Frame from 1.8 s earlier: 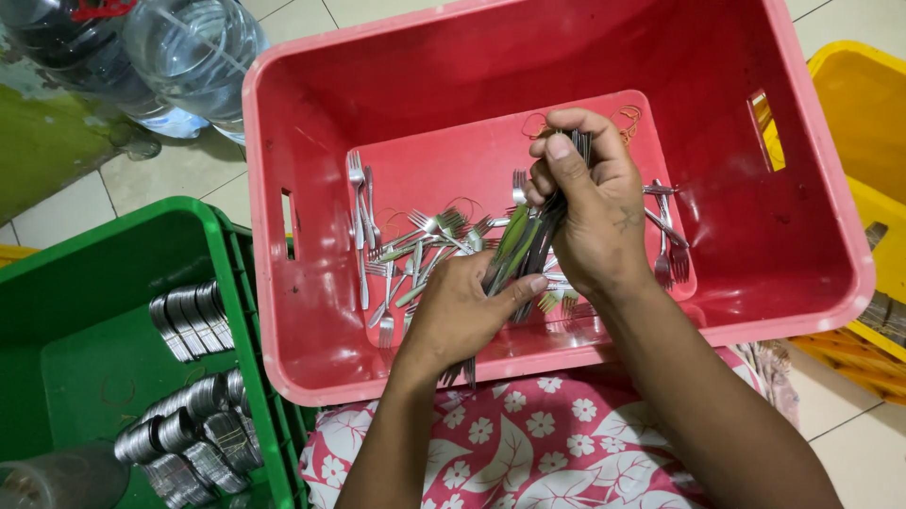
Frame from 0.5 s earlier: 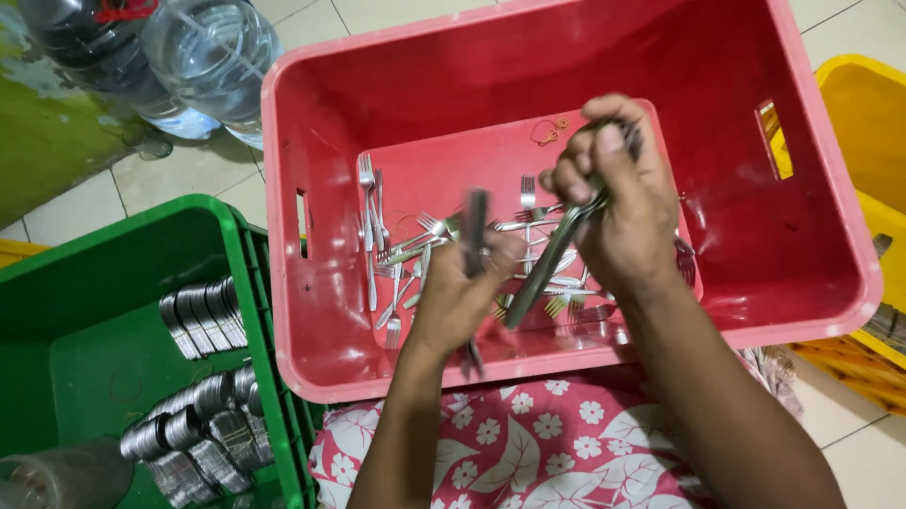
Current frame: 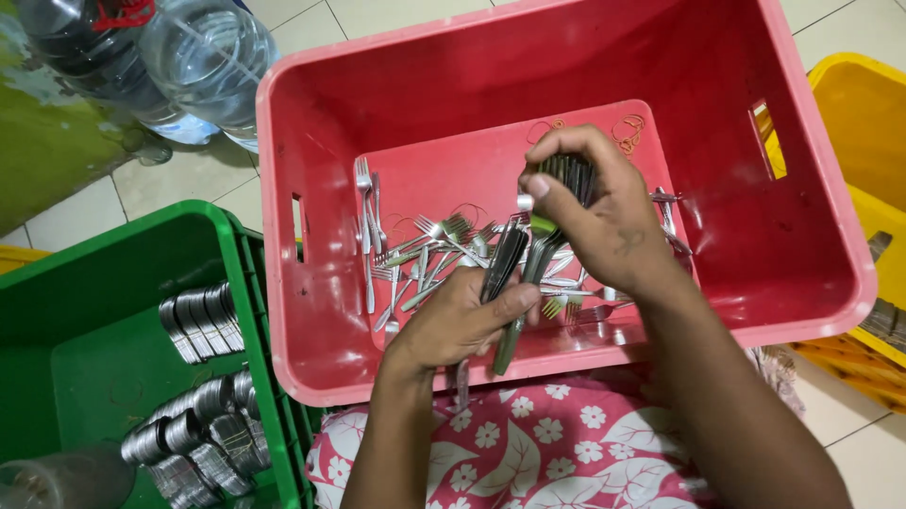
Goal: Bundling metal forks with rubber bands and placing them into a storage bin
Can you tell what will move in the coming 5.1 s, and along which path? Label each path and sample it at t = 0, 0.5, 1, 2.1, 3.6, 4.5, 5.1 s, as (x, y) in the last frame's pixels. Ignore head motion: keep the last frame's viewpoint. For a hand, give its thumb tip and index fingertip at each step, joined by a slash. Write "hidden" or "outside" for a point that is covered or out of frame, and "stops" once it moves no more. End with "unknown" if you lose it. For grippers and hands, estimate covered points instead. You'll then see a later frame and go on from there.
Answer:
large bundle of metal forks: (488, 294) (476, 337) (384, 266) (437, 260) (453, 265) (459, 256) (459, 242)
small bunch of metal forks: (542, 252) (508, 341) (498, 213) hidden hidden hidden hidden
left hand: (530, 295)/(527, 327) (507, 351)/(480, 379) (352, 220)/(400, 256) (387, 247)/(438, 223) (465, 240)/(475, 243) (432, 223)/(442, 224) (425, 229)/(427, 223)
right hand: (532, 187)/(537, 160) (543, 284)/(502, 256) (506, 278)/(540, 285) (477, 332)/(475, 306) (467, 330)/(475, 352) (481, 307)/(484, 318) (482, 291)/(487, 300)

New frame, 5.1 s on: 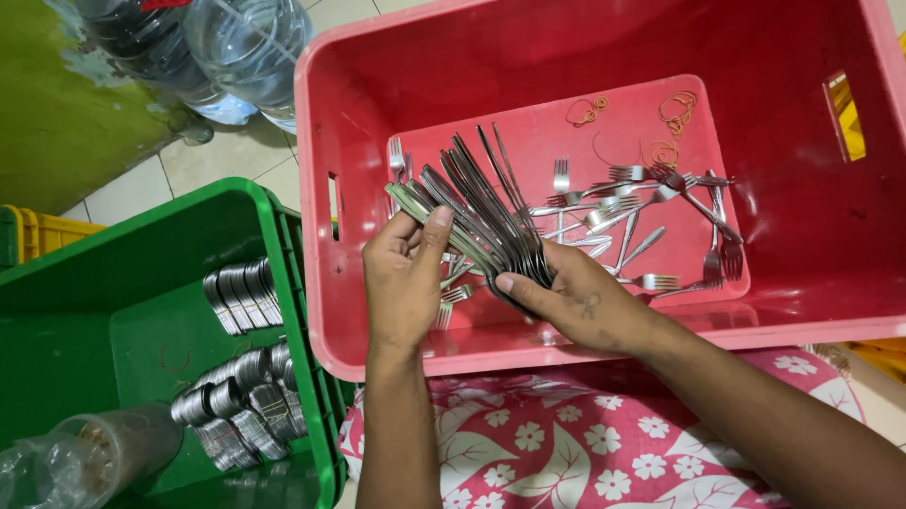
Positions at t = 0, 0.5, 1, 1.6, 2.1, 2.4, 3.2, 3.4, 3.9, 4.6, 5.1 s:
large bundle of metal forks: (481, 229) (478, 230) (487, 227) (490, 219) (479, 247) (473, 253) (439, 262) (434, 262) (463, 264) (473, 254) (469, 252)
left hand: (447, 215)/(449, 209) (438, 219)/(445, 225) (443, 209)/(441, 207) (435, 211)/(450, 230) (465, 223)/(491, 202) (483, 224)/(499, 200) (429, 210)/(456, 231) (424, 211)/(444, 218) (460, 222)/(485, 245) (510, 248)/(499, 225) (507, 247)/(495, 218)
right hand: (504, 280)/(510, 289) (498, 296)/(500, 284) (503, 280)/(507, 284) (506, 282)/(513, 279) (487, 328)/(502, 337) (486, 321)/(493, 341) (469, 360)/(472, 326) (476, 353)/(477, 327) (480, 357)/(492, 344) (487, 334)/(498, 335) (486, 329)/(503, 332)

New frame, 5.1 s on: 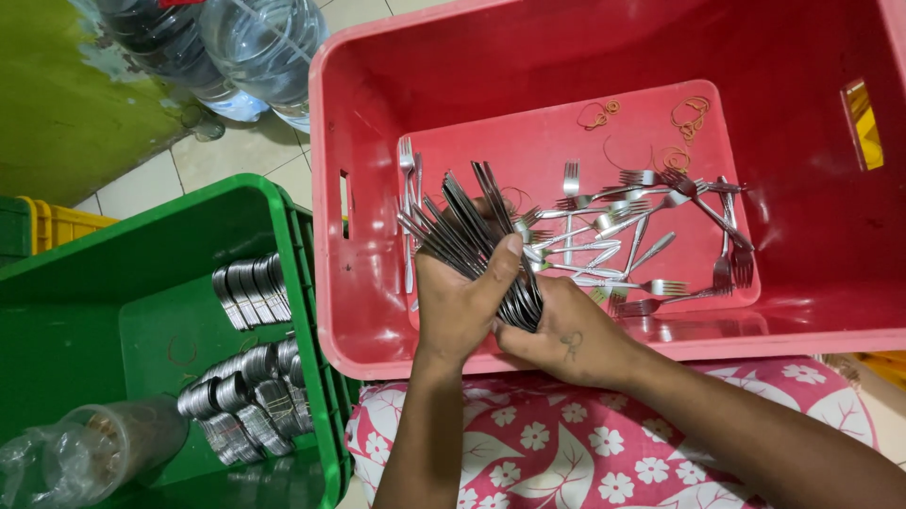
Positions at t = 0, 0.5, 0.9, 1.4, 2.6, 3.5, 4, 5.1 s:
left hand: (521, 246)/(508, 218) (517, 244)/(504, 220) (513, 242)/(503, 221) (506, 249)/(498, 222) (503, 256)/(495, 218) (496, 257)/(499, 233) (501, 264)/(503, 218) (497, 271)/(510, 213)

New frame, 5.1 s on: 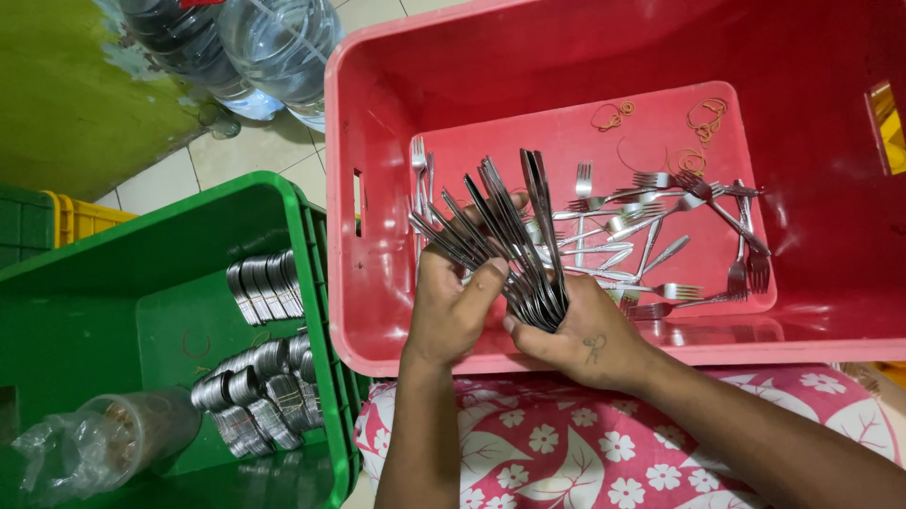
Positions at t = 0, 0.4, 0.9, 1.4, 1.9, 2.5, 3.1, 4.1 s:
large bundle of metal forks: (507, 247) (508, 250) (509, 251) (510, 252) (512, 254) (520, 250) (470, 270) (459, 280)
left hand: (506, 268)/(519, 211) (505, 266)/(519, 211) (506, 277)/(521, 214) (510, 281)/(529, 242) (500, 291)/(522, 213) (502, 291)/(520, 247) (484, 239)/(494, 239) (437, 239)/(475, 241)
right hand: (511, 325)/(531, 331) (511, 326)/(531, 334) (514, 327)/(534, 332) (516, 330)/(536, 335) (516, 330)/(536, 335) (522, 332)/(539, 335) (510, 360)/(508, 347) (494, 369)/(512, 360)

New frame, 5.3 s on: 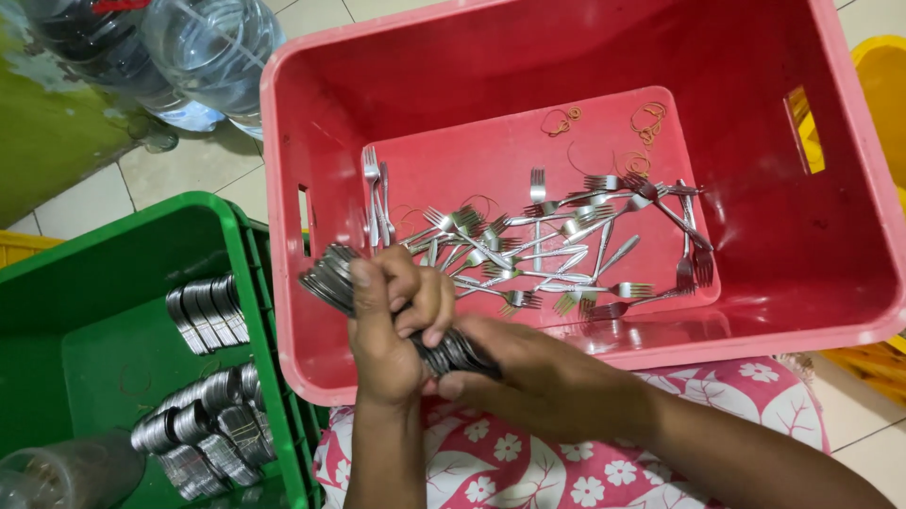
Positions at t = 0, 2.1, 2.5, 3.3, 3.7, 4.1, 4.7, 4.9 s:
large bundle of metal forks: (401, 314) (268, 332) (255, 330) (261, 326) (275, 308) (274, 302) (271, 309) (252, 317)
left hand: (350, 264)/(396, 309) (205, 294)/(269, 320) (193, 293)/(254, 318) (200, 291)/(268, 316) (218, 273)/(284, 299) (226, 266)/(288, 294) (214, 275)/(281, 301) (186, 284)/(258, 310)

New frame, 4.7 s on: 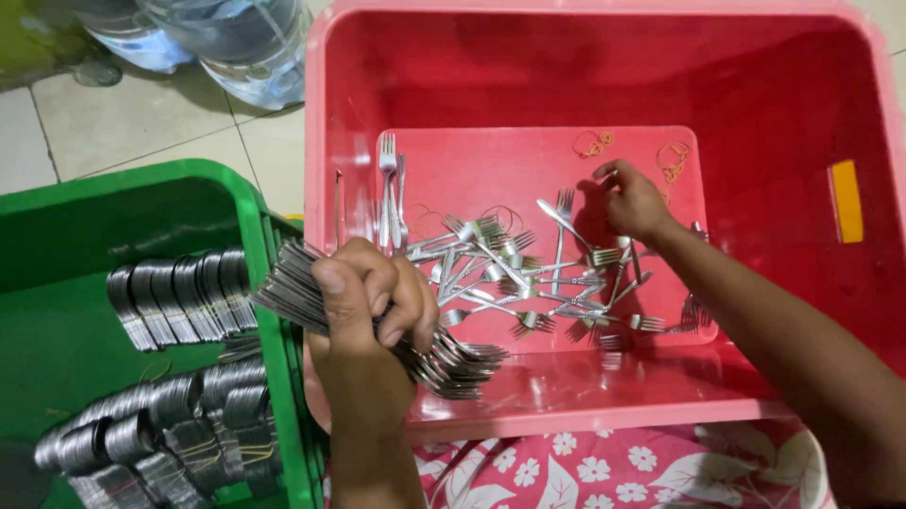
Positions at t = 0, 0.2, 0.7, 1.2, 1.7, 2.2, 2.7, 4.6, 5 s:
large bundle of metal forks: (379, 320) (362, 330) (332, 327) (337, 328) (344, 314) (335, 314) (337, 316) (601, 319) (608, 335)
small bunch of metal forks: hidden hidden (629, 178) (624, 227) (668, 213) (627, 198) (651, 216) (716, 276) (758, 274)
left hand: (316, 268)/(379, 305) (284, 280)/(356, 317) (243, 281)/(331, 315) (257, 286)/(335, 317) (272, 272)/(344, 309) (262, 274)/(338, 312) (260, 278)/(341, 314) (668, 333)/(624, 304) (658, 338)/(623, 338)
right hand: (585, 186)/(596, 181) (564, 206)/(585, 201) (648, 131)/(644, 104) (622, 241)/(605, 222) (670, 169)/(655, 145) (621, 191)/(624, 194) (650, 246)/(642, 235) (796, 196)/(793, 241) (873, 191)/(798, 206)

